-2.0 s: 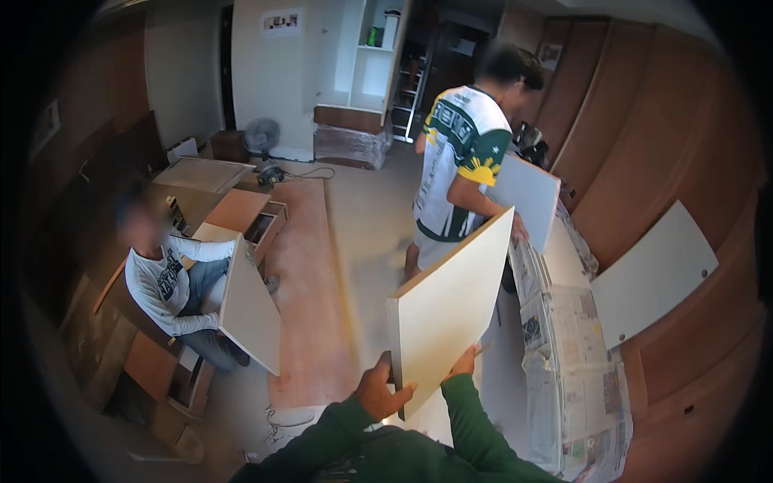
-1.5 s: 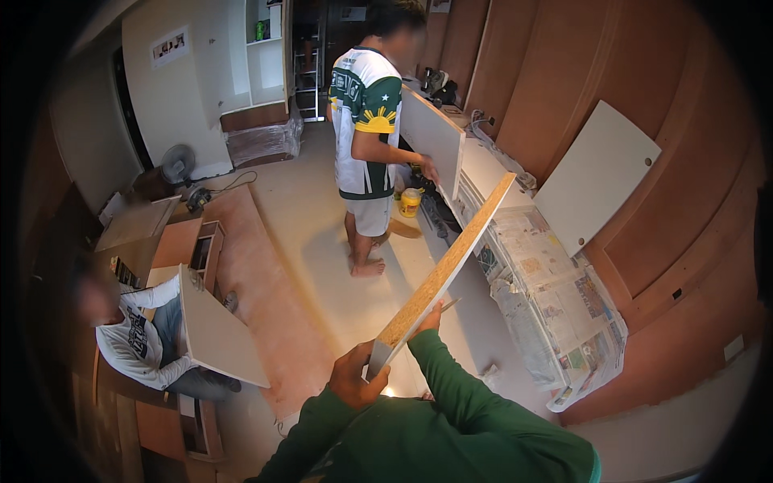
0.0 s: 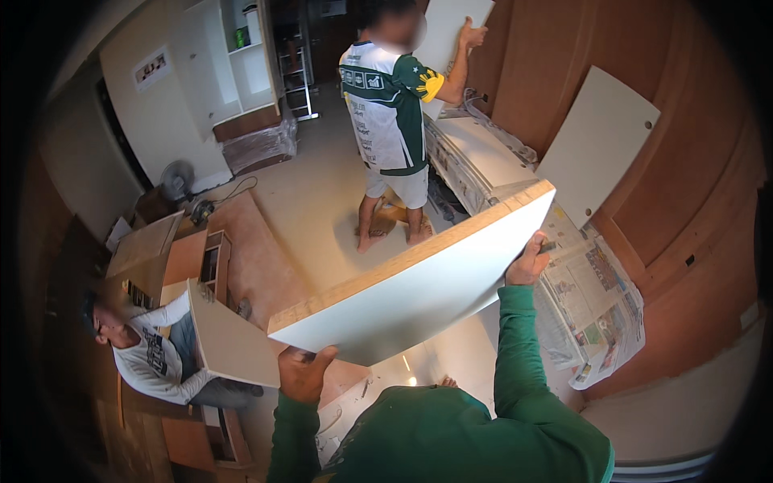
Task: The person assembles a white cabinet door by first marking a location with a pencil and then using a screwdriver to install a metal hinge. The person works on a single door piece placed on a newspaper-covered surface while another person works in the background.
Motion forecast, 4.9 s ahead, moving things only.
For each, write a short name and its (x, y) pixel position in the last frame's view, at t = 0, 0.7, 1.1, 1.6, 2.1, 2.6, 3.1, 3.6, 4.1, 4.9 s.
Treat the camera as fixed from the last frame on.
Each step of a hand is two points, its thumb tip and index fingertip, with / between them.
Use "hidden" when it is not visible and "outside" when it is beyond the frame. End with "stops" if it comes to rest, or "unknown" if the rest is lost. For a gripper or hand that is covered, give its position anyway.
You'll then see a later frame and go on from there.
white square laminated panel: (417, 287) (546, 298) (571, 273) (576, 278) (572, 273) (571, 271) (558, 283) (556, 286) (556, 290) (563, 289)
metal file with yellow-black handle: (541, 248) (627, 247) (589, 194) (628, 239) (625, 403) (631, 373) (628, 371) (614, 358) (571, 360) (571, 352)
left hand: (332, 348)/(329, 333) (484, 345)/(492, 316) (547, 321)/(548, 316) (555, 308)/(561, 303) (541, 306)/(547, 299) (554, 291)/(557, 294) (546, 303)/(544, 305) (537, 307)/(533, 310) (532, 304)/(529, 299) (535, 289)/(533, 286)
right hand: (541, 235)/(523, 241) (571, 265)/(622, 245) (570, 207)/(584, 192) (613, 229)/(624, 236) (622, 400)/(612, 411) (629, 374)/(625, 386) (621, 369)/(617, 381) (607, 357)/(604, 367) (570, 349)/(561, 363) (561, 347)/(558, 359)

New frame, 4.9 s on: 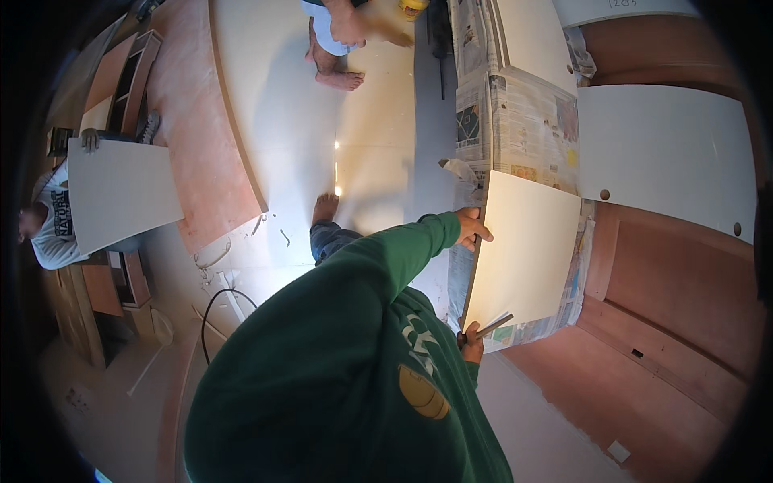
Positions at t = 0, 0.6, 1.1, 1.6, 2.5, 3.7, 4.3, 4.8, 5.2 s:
white square laminated panel: (524, 256) (526, 250) (525, 251) (526, 254) (515, 255) (518, 255) (590, 319) (583, 378) (578, 378)
metal file with yellow-black handle: (483, 332) (481, 336) (443, 383) (430, 366) (495, 354) (517, 342) (641, 337) (640, 399) (592, 463)
left hand: (492, 239)/(492, 225) (466, 231)/(479, 197) (446, 329)/(472, 300) (372, 313)/(379, 299) (476, 217)/(469, 213) (487, 247)/(483, 227) (582, 348)/(589, 332) (544, 417)/(571, 411) (531, 436)/(548, 441)
right hand: (476, 321)/(467, 326) (497, 326)/(480, 325) (469, 373)/(454, 368) (421, 369)/(417, 367) (493, 356)/(479, 350) (521, 327)/(512, 330) (668, 315)/(635, 325) (630, 394)/(618, 394) (589, 453)/(591, 437)

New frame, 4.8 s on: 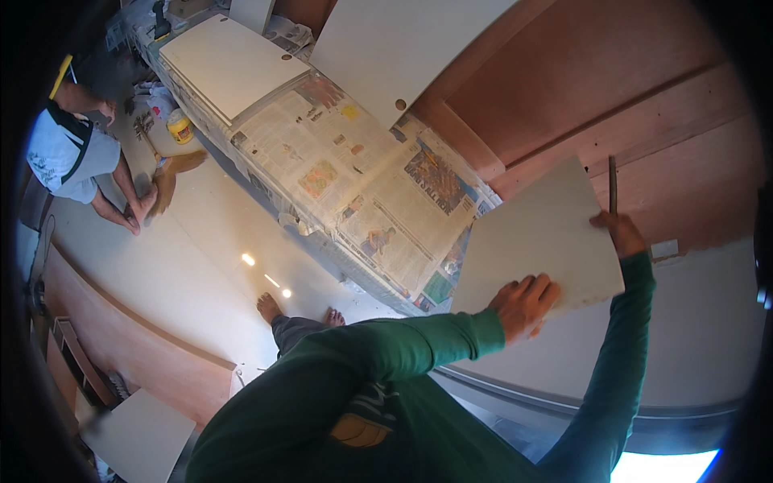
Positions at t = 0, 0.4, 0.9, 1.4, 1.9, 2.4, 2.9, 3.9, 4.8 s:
white square laminated panel: (541, 248) (529, 257) (443, 222) (449, 219) (420, 224) (410, 223) (398, 223) stops
metal file with yellow-black handle: (614, 205) (630, 306) (523, 274) (525, 284) (501, 271) (475, 271) (454, 271) (476, 289) (392, 239)
left hand: (532, 321)/(547, 295) (529, 354)/(550, 343) (429, 320)/(446, 308) (430, 325)/(447, 315) (410, 307)/(433, 295) (415, 287)/(426, 286) (399, 291)/(416, 287) (392, 293)/(408, 267) (320, 225)/(324, 232)
right hand: (595, 215)/(589, 224) (614, 305)/(603, 287) (502, 278)/(498, 262) (505, 287)/(495, 268) (483, 270)/(476, 253) (469, 269)/(457, 255) (446, 274)/(449, 287) (471, 274)/(462, 281) (387, 236)/(380, 232)

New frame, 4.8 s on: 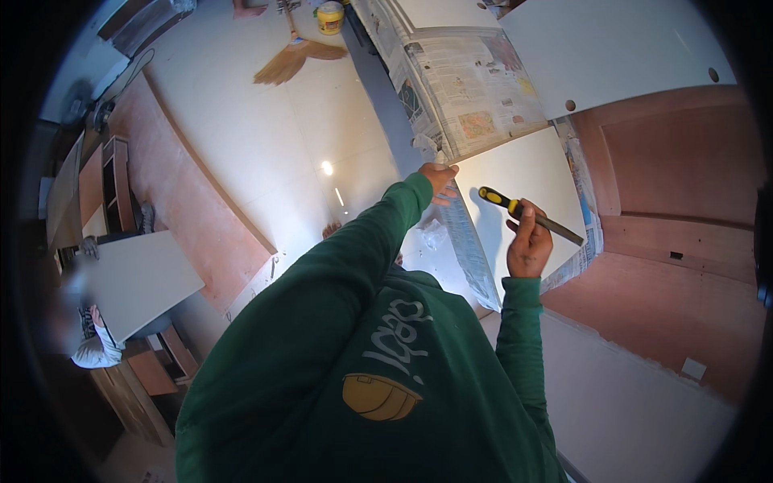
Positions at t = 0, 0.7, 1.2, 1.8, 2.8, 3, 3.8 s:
metal file with yellow-black handle: (529, 216) (505, 204) (508, 202) (518, 202) (511, 193) (508, 192) (511, 201)
right hand: (530, 210)/(521, 204) (499, 198)/(493, 200) (503, 196)/(498, 194) (512, 192)/(507, 189) (502, 188)/(498, 189) stops

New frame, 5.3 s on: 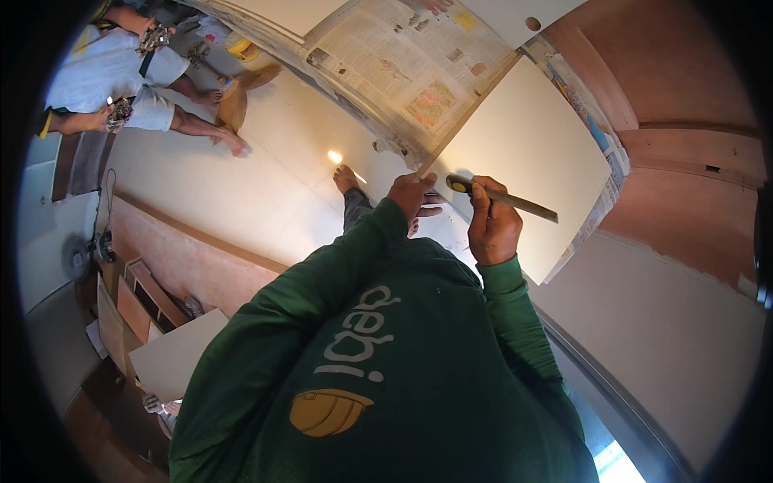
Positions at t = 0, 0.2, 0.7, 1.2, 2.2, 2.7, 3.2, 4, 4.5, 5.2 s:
metal file with yellow-black handle: (501, 198) (497, 193) (507, 202) (503, 198) (491, 194) (503, 204) (470, 197) (483, 199) (486, 195) (512, 191)
right hand: (483, 188)/(479, 183) (479, 186)/(476, 181) (479, 187)/(476, 182) (480, 185)/(476, 181) (474, 191)/(472, 183) (475, 191)/(473, 184) (463, 192)/(457, 189) (467, 196)/(462, 188) (469, 189)/(466, 187) (495, 185)/(486, 180)

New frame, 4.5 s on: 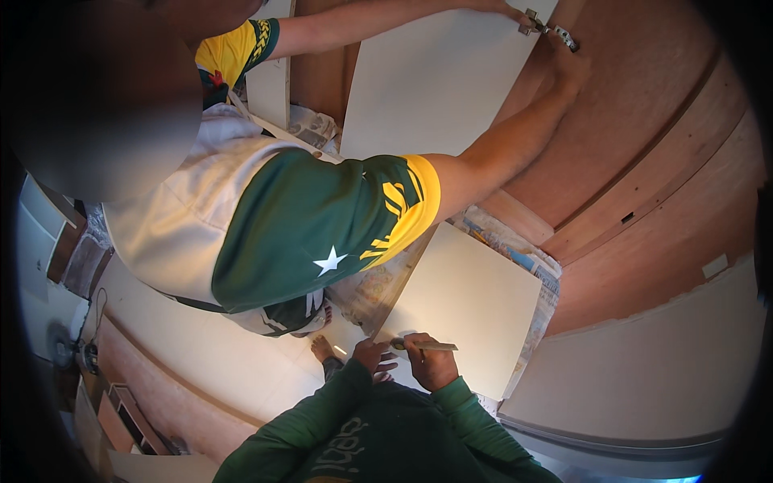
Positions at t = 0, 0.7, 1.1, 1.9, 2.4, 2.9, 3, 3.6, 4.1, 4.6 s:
metal file with yellow-black handle: (424, 345) (446, 337) (434, 348) (438, 346) (430, 344) (429, 343) (439, 345) (435, 348) (435, 359) (435, 356)
right hand: (410, 344)/(408, 343) (429, 336)/(425, 334) (418, 342)/(417, 336) (418, 344)/(414, 338) (414, 343)/(411, 340) (416, 344)/(412, 339) (420, 342)/(415, 337) (418, 347)/(414, 341) (418, 362)/(409, 356) (420, 355)/(413, 348)

